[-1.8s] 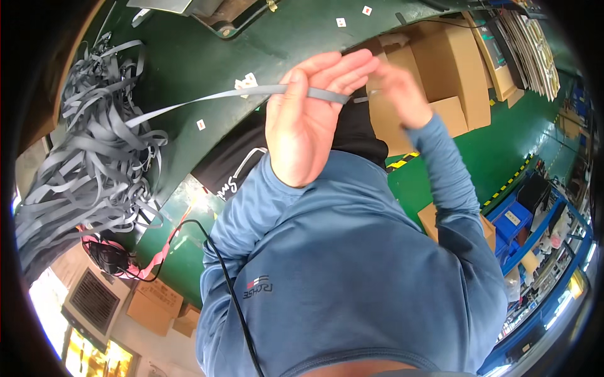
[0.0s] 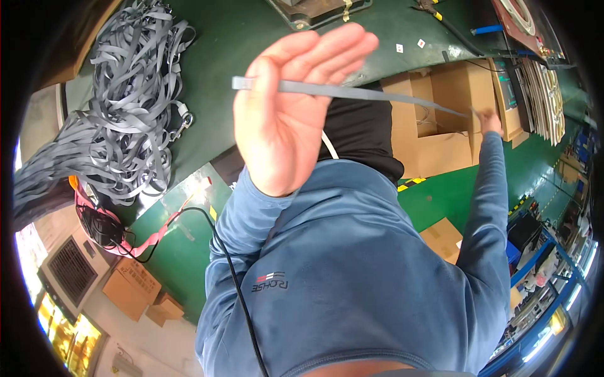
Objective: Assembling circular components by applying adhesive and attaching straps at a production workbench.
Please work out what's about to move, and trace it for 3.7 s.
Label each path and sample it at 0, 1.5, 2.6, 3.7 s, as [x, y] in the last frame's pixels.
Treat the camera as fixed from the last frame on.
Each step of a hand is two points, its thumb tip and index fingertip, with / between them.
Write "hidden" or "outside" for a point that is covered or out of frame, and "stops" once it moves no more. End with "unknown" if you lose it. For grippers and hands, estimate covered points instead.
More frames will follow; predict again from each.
gray fabric strap: [363, 94] [372, 108] [352, 114] [353, 115]
white oval plastic piece: hidden outside [357, 68] [347, 75]
left hand: [256, 63]/[319, 27] [322, 102]/[325, 94] [335, 101]/[339, 94] [329, 95]/[339, 85]
right hand: [477, 106]/[483, 108] outside [356, 58]/[349, 73] [348, 67]/[351, 80]

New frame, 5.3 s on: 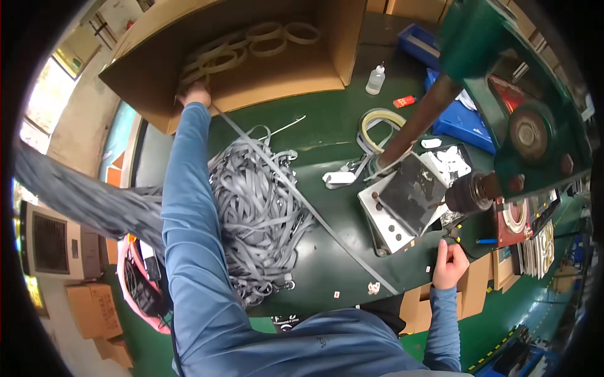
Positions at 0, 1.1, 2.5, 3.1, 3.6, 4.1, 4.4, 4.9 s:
gray fabric strap: [302, 200] [334, 331] [369, 316] [386, 305] hidden hidden hidden hidden
pale yellow toothed ring: [193, 79] [380, 300] [393, 311] [383, 308] [392, 313] [388, 308] stops
small metal pin: hidden hidden hidden hidden [424, 255] [389, 290] [376, 295] [373, 297]
left hand: [207, 91]/[203, 85] [313, 317]/[325, 322] [364, 319]/[373, 324] [353, 306]/[360, 322] [366, 298]/[371, 315] [363, 291]/[371, 307] stops
right hand: [443, 240]/[444, 255] [408, 300]/[402, 279] [439, 292]/[411, 287] [443, 191]/[448, 187] [428, 258]/[427, 257] [392, 287]/[391, 290] [381, 294]/[383, 294] [378, 297]/[382, 296]

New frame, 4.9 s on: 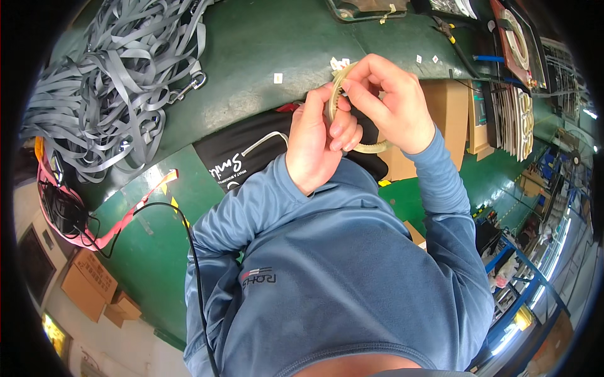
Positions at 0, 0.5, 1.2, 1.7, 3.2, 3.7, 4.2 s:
gray fabric strap: hidden hidden [362, 94] [355, 92] [353, 59] [358, 69] [424, 75]
pale yellow toothed ring: [364, 107] [365, 115] [368, 108] [380, 106] outside outside [464, 31]
black and yellow pliers: [450, 35] [450, 35] [445, 39] [440, 52] [430, 39] stops
left hand: [326, 85]/[342, 109] [325, 87]/[335, 115] [317, 87]/[333, 110] [332, 84]/[346, 105] outside outside [427, 6]/outside
right hand: [349, 87]/[355, 87] [347, 88]/[354, 86] [433, 42]/[446, 42] [420, 57]/[437, 44] unknown

